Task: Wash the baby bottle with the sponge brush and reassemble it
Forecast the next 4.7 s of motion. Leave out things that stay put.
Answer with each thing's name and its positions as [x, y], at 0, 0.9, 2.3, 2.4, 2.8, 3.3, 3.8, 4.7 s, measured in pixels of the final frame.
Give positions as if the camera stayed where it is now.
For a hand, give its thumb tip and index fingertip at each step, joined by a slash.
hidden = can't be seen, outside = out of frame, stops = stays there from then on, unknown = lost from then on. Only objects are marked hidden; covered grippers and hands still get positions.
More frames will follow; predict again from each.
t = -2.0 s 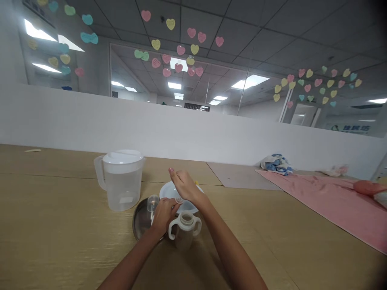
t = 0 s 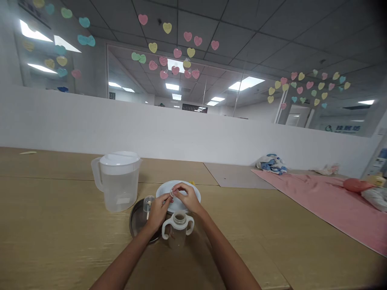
right hand: [174, 191]/[173, 192] [177, 190]/[175, 190] [179, 185]/[179, 189] [180, 185]/[179, 189] [183, 184]/[182, 188] [186, 182]/[184, 184] [179, 188]/[177, 188] [178, 188]/[176, 189]

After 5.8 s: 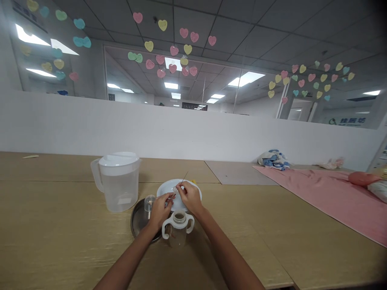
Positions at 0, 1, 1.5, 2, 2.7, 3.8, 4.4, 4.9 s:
weighted straw with round disc: [174, 192] [176, 192] [177, 197] [177, 200] [174, 196] hidden [182, 187] [187, 193]
thin wire straw brush: [183, 182] [192, 178] [188, 185] [190, 189] hidden [170, 199] stops
left hand: [171, 201]/[176, 196] [172, 200]/[176, 196] [171, 201]/[176, 196] [172, 200]/[176, 196] [173, 195]/[170, 186] [147, 194]/[148, 190] [155, 202]/[154, 195] [157, 202]/[155, 193]
right hand: [178, 186]/[176, 188] [187, 180]/[184, 181] [192, 185]/[191, 182] [197, 183]/[199, 180] [173, 194]/[173, 195] [187, 201]/[180, 204] [183, 183]/[180, 182] [186, 190]/[183, 190]

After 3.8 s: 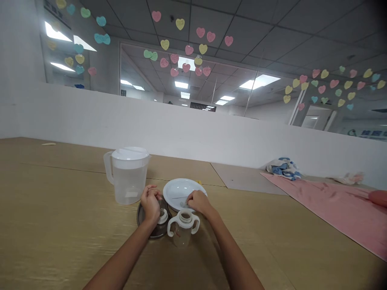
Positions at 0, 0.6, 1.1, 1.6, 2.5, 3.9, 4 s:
weighted straw with round disc: hidden [189, 187] [195, 194] [191, 207] [187, 222] stops
white collar with nipple: [163, 216] [163, 216] [163, 216] [165, 215] hidden [176, 196] [178, 193]
left hand: [155, 191]/[156, 187] [161, 199]/[161, 192] [163, 199]/[162, 190] [160, 197]/[160, 189] unknown
right hand: [192, 202]/[186, 204] [192, 184]/[188, 181] [195, 191]/[191, 190] [193, 212]/[188, 209] [200, 228]/[176, 202] [177, 191]/[179, 191] [179, 189]/[181, 188]

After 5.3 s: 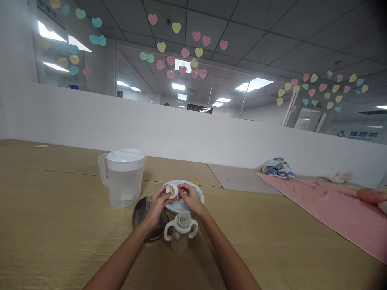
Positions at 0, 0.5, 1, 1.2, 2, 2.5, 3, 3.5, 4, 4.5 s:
left hand: [174, 193]/[174, 187] [176, 192]/[174, 186] [177, 193]/[173, 187] [177, 193]/[173, 187] [173, 191]/[173, 190] [174, 190]/[173, 193] [169, 189]/[170, 186] [175, 194]/[170, 190] [174, 193]/[165, 194] [175, 193]/[165, 193]

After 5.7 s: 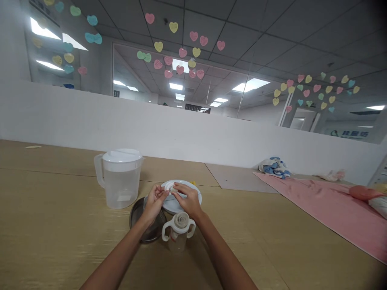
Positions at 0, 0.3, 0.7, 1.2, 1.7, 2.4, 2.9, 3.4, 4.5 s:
clear baby bottle with white handles: [178, 233] [178, 233] [178, 233] [178, 233] [181, 232] [182, 231] [184, 229] [184, 224] [184, 219]
weighted straw with round disc: [181, 223] [181, 223] [181, 223] [181, 223] [184, 222] [185, 222] [185, 220] [185, 215] hidden
white collar with nipple: [169, 188] [170, 189] [174, 188] [185, 183] [189, 182] [187, 183] [189, 186] [188, 203] [185, 204]
left hand: [170, 191]/[161, 192] [171, 191]/[162, 191] [172, 196]/[170, 189] [174, 221]/[178, 206] [175, 232]/[179, 214] [180, 230]/[182, 215] [184, 227]/[180, 217] [181, 223]/[178, 212] [180, 219]/[179, 204]
right hand: [173, 193]/[171, 188] [172, 194]/[171, 187] [177, 189]/[176, 187] [186, 182]/[186, 180] [190, 180]/[190, 178] [190, 179]/[191, 178] [193, 178]/[189, 182] [189, 197]/[190, 197] [192, 180]/[184, 193]

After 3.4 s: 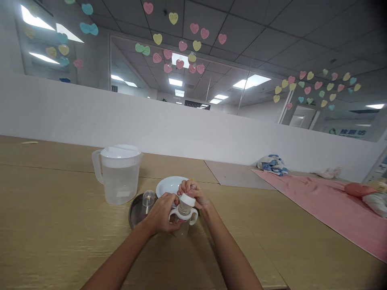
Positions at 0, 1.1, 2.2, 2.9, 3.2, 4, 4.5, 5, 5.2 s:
clear baby bottle with white handles: [183, 220] [183, 215] [181, 213] [181, 214] [181, 214] [180, 214] [179, 212] stops
clear bottle cap: [148, 199] [148, 199] [148, 199] [148, 199] [148, 199] [148, 199] [148, 199] [160, 199] [165, 199]
left hand: [181, 218]/[177, 207] [179, 214]/[178, 200] [179, 212]/[182, 200] [178, 212]/[182, 197] [179, 212]/[182, 199] [180, 212]/[180, 199] [180, 213]/[180, 200] [148, 191]/[150, 180] [148, 195]/[146, 183]
right hand: [189, 193]/[190, 193] [191, 177]/[183, 189] [188, 178]/[185, 189] [186, 179]/[188, 193] [186, 179]/[184, 187] [188, 204]/[177, 185] [181, 207]/[182, 198] [178, 202]/[178, 195] [177, 204]/[177, 194]

